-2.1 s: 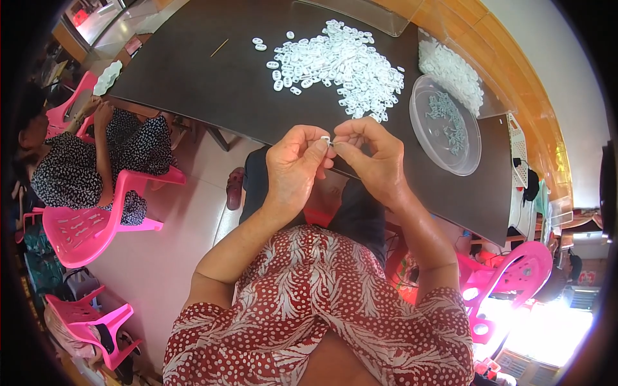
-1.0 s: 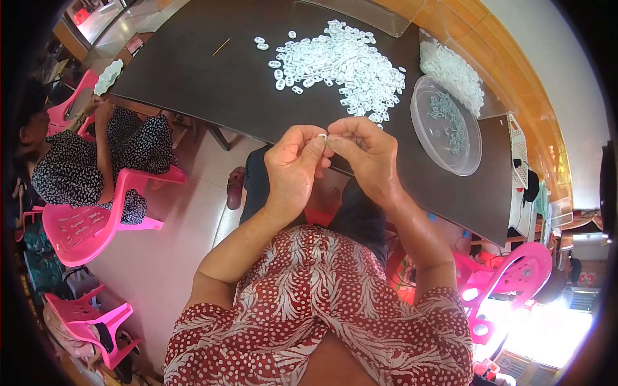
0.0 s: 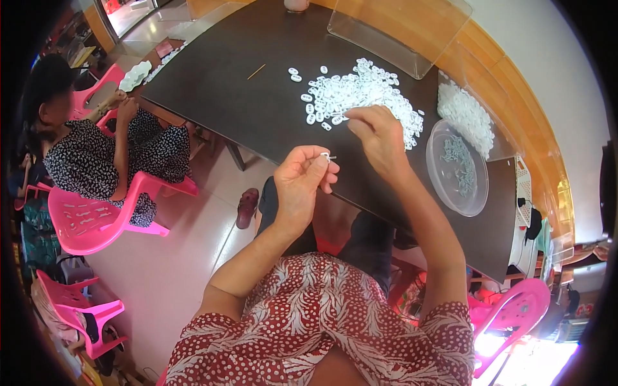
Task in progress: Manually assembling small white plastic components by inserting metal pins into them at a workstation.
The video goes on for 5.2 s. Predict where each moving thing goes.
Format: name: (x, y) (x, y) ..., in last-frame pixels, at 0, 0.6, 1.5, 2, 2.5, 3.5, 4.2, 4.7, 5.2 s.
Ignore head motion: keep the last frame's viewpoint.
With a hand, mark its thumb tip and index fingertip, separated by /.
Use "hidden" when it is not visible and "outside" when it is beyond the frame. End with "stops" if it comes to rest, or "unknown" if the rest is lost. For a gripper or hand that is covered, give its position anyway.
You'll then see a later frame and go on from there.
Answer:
white plastic inner piece: (325, 155) (320, 159) (345, 169) (346, 171) (344, 173) (346, 170) (358, 182) (352, 184) (355, 189)
white oval two-hole plastic shell: hidden hidden (360, 161) (358, 164) (353, 167) (351, 169) (359, 174) (353, 176) (356, 182)
small metal pin: (332, 157) (326, 161) (353, 167) (352, 170) hidden hidden hidden hidden hidden
left hand: (323, 156)/(328, 153) (317, 158)/(321, 156) (344, 167)/(348, 161) (347, 171)/(349, 165) (345, 173)/(348, 167) (346, 167)/(349, 159) (351, 177)/(357, 160) (343, 179)/(348, 165) (345, 184)/(350, 169)
right hand: (355, 123)/(351, 116) (317, 119)/(314, 117) (364, 170)/(359, 153) (362, 173)/(358, 157) (357, 175)/(354, 158) (348, 184)/(351, 166) (357, 189)/(366, 169) (349, 191)/(362, 170) (347, 196)/(364, 174)

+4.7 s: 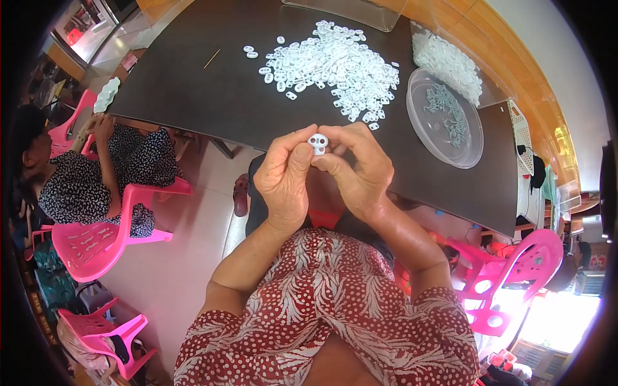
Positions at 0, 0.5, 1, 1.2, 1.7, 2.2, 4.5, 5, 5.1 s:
white oval two-hole plastic shell: (318, 141) (321, 147) (321, 153) (324, 150) (382, 111) (418, 96) (466, 78) (494, 53) (492, 46)
left hand: (306, 147)/(311, 130) (308, 151)/(312, 134) (311, 158)/(313, 141) (314, 157)/(318, 141) (329, 114)/(337, 76) unknown
right hand: (318, 159)/(325, 132) (315, 164)/(328, 137) (311, 163)/(327, 141) (314, 157)/(330, 139) (391, 116)/(395, 112) (429, 98)/(428, 95) (475, 74)/(473, 73) (497, 52)/(497, 55) (495, 47)/(495, 49)

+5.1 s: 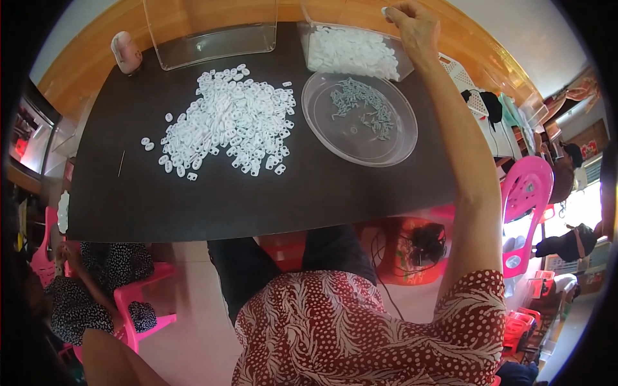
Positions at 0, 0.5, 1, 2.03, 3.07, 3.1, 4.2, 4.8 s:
white plastic inner piece: hidden hidden hidden (244, 194) (248, 198) (247, 200) (244, 218) (236, 216)
right hand: (389, 11)/(391, 13) (382, 23)/(385, 21) (345, 118)/(335, 112) (334, 115)/(338, 113) (324, 129)/(327, 126) (318, 138)/(320, 134) (258, 215)/(256, 206) (249, 211)/(248, 203)

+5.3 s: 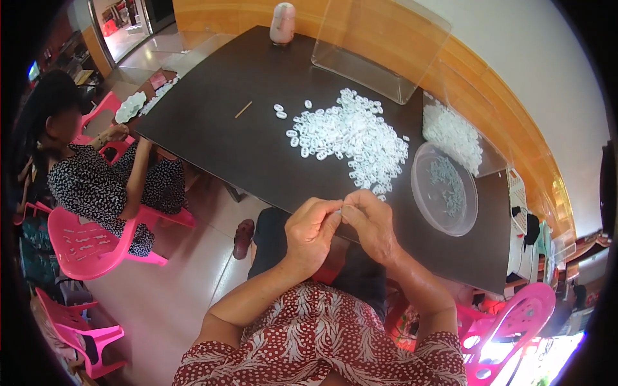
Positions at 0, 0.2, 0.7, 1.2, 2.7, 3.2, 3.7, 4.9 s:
white plastic inner piece: (340, 209) (326, 196) (309, 193) (307, 193) (333, 199) (338, 212) stops
white oval two-hole plastic shell: hidden hidden (327, 162) (325, 165) (341, 191) (347, 195) (338, 201) (338, 205)
small metal pin: (333, 203) (328, 199) (315, 190) (313, 190) hidden (342, 207) hidden hidden
left hand: (338, 213)/(340, 206) (325, 200)/(328, 185) (312, 199)/(313, 184) (310, 197)/(310, 184) (334, 199)/(335, 194) (338, 212)/(337, 191) stops
right hand: (346, 210)/(347, 209) (346, 190)/(345, 191) (340, 164)/(334, 160) (328, 169)/(330, 163) (348, 190)/(348, 184) (358, 193)/(355, 191) (349, 200)/(348, 197) (340, 216)/(343, 203)

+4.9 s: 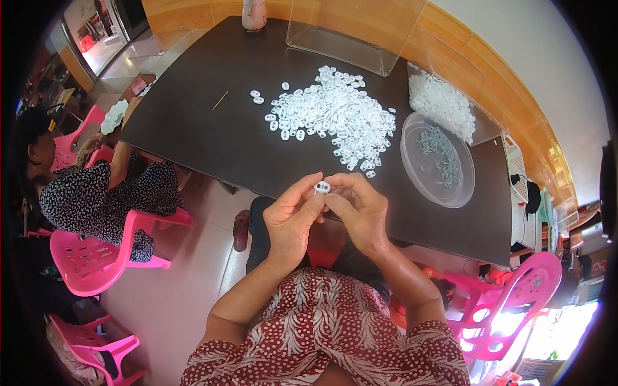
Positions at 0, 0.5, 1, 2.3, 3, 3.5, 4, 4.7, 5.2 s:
white plastic inner piece: (321, 192) (330, 195) (330, 201) (327, 207) hidden hidden hidden hidden hidden
white oval two-hole plastic shell: (323, 186) (331, 188) (329, 194) (327, 200) (341, 197) (349, 183) (481, 90) hidden hidden
left hand: (321, 198)/(320, 175) (323, 195)/(328, 175) (324, 199)/(328, 181) (322, 205)/(321, 185) (340, 201)/(337, 183) (341, 186)/(345, 168) (249, 88)/(249, 84) (330, 125)/(321, 106) (313, 125)/(315, 107)
right hand: (327, 198)/(328, 183) (331, 203)/(339, 182) (329, 206)/(338, 187) (320, 213)/(333, 190) (337, 203)/(350, 187) (352, 191)/(361, 180) (484, 91)/(485, 87) (463, 98)/(461, 93) (377, 178)/(374, 174)

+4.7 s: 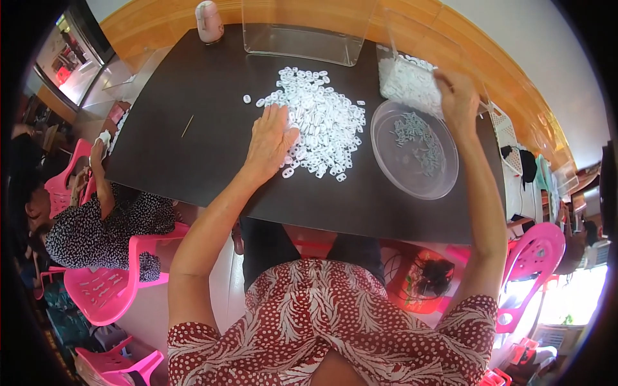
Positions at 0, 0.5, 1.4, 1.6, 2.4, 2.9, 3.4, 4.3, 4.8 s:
white plastic inner piece: hidden hidden hidden hidden (330, 200) (331, 201) (328, 193) (316, 192) (315, 194)
small metal pin: hidden hidden hidden hidden hidden hidden (385, 170) (322, 195) (321, 196)
left hand: (296, 132)/(285, 112) (276, 139)/(274, 120) (332, 185)/(332, 184) (330, 181)/(328, 184) (329, 196)/(331, 194) (331, 198)/(331, 196) (324, 188)/(328, 187) (312, 191)/(315, 191) (313, 194)/(317, 192)
right hand: (438, 80)/(435, 75) (352, 179)/(348, 175) (341, 190)/(344, 190) (346, 190)/(349, 191) (404, 158)/(402, 155) (394, 172)/(397, 171) (389, 167)/(393, 162) (329, 196)/(330, 186) (328, 196)/(330, 187)

